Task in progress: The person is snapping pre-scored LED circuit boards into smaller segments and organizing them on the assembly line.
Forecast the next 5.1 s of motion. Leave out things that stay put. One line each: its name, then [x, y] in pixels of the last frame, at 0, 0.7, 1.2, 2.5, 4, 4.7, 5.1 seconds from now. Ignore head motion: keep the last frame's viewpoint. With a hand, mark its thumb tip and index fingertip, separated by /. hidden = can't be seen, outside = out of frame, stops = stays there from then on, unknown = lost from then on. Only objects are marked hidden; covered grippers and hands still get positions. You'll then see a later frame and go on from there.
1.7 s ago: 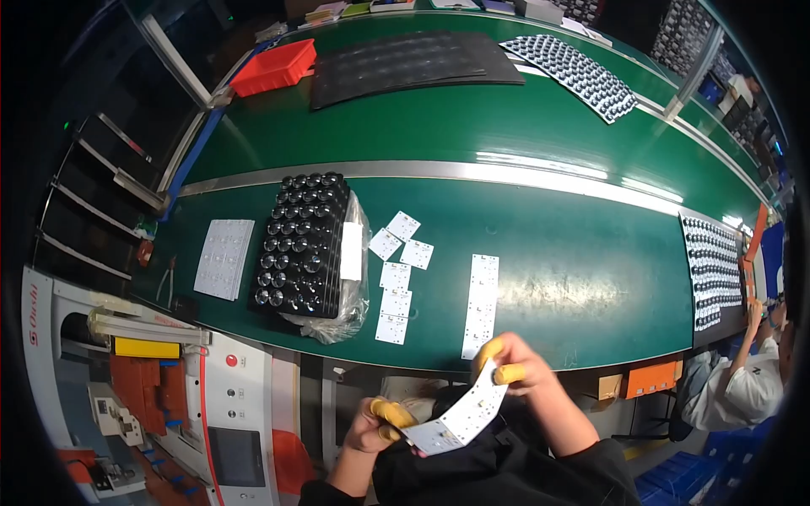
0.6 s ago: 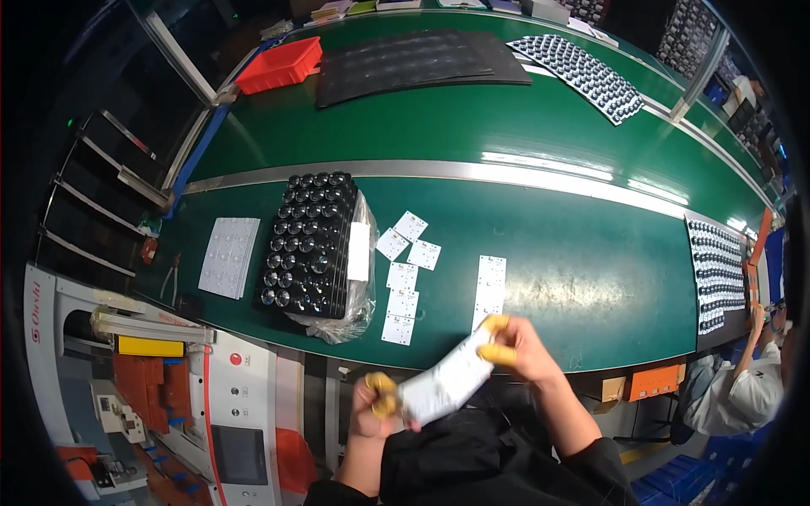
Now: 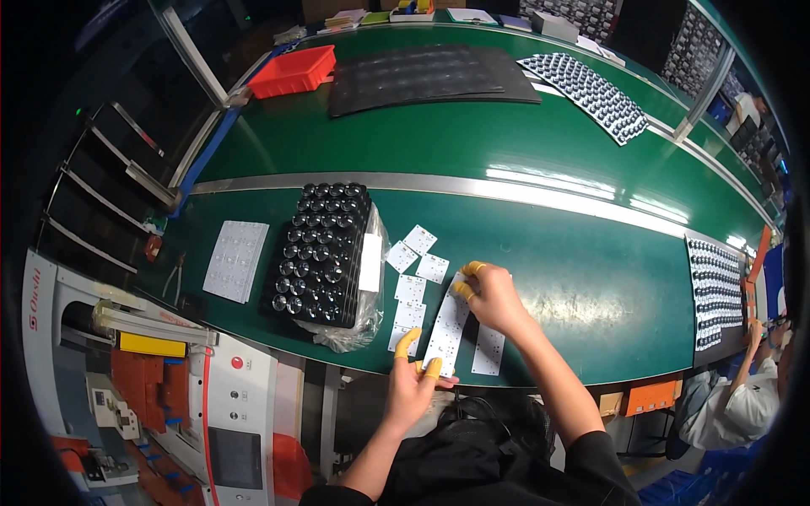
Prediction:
white LED circuit board strip: [448, 328] [447, 325] [444, 324] [446, 322] [445, 307] stops
white LED circuit board strip: [489, 344] [489, 344] [489, 344] [489, 344] [492, 375] [464, 363] [473, 380]
left hand: [435, 362]/[433, 347] [442, 362]/[441, 347] [456, 393]/[448, 372] [445, 360]/[425, 329] [452, 406]/[460, 400] [421, 375]/[418, 366] [434, 419]/[432, 408]
right hand: [461, 286]/[465, 280] [459, 311]/[461, 292] [461, 311]/[456, 298] [447, 285]/[445, 271] [514, 347]/[515, 339] [494, 383]/[514, 392] [501, 372]/[510, 371]

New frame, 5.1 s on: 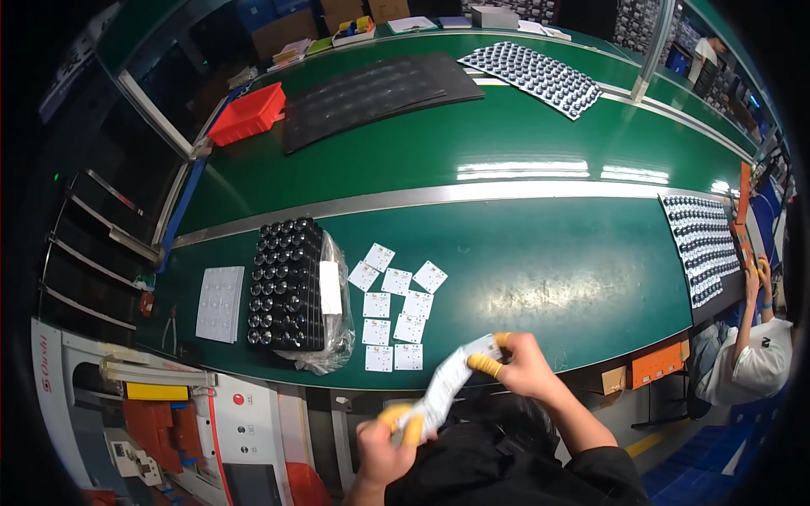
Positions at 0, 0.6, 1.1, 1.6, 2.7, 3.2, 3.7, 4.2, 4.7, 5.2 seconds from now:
white LED circuit board strip: [445, 383] [463, 319] [461, 331] [458, 336] [450, 339] [446, 345] stops
left hand: [414, 427]/[412, 416] [455, 369]/[448, 345] [443, 377]/[448, 363] [452, 382]/[451, 367] [471, 395]/[458, 367] [396, 370]/[370, 346] [301, 317]/[283, 299] [288, 318]/[276, 305] [370, 341]/[361, 328] [422, 328]/[418, 313]
right hand: [475, 372]/[487, 369] [469, 293]/[484, 293] [473, 295]/[483, 285] [469, 317]/[472, 297] [457, 333]/[457, 325] [471, 312]/[475, 310] [464, 317]/[469, 313] [465, 316]/[469, 314] [472, 311]/[486, 318] [488, 305]/[508, 329]

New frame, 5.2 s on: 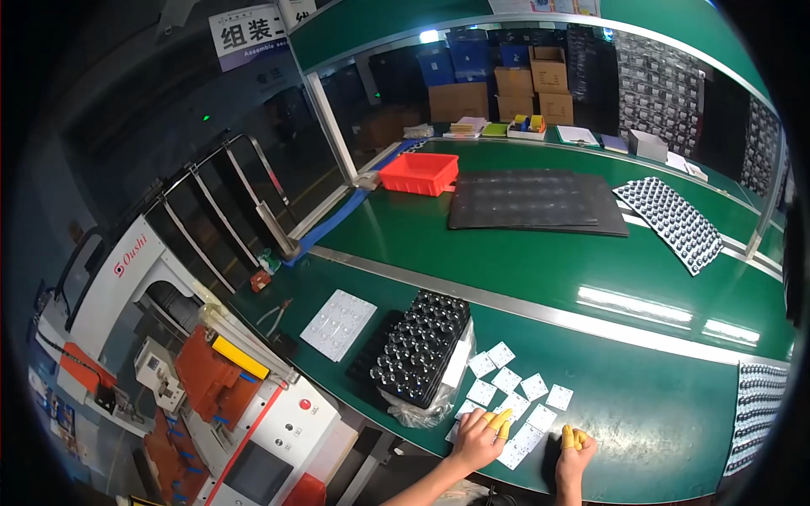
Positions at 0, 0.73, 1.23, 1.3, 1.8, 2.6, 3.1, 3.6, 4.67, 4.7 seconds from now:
right hand: [564, 426]/[570, 451] [569, 422]/[551, 442] [558, 433]/[558, 417] [559, 434]/[562, 418] [561, 451]/[557, 451] [558, 430]/[551, 424] [555, 434]/[545, 428] stops

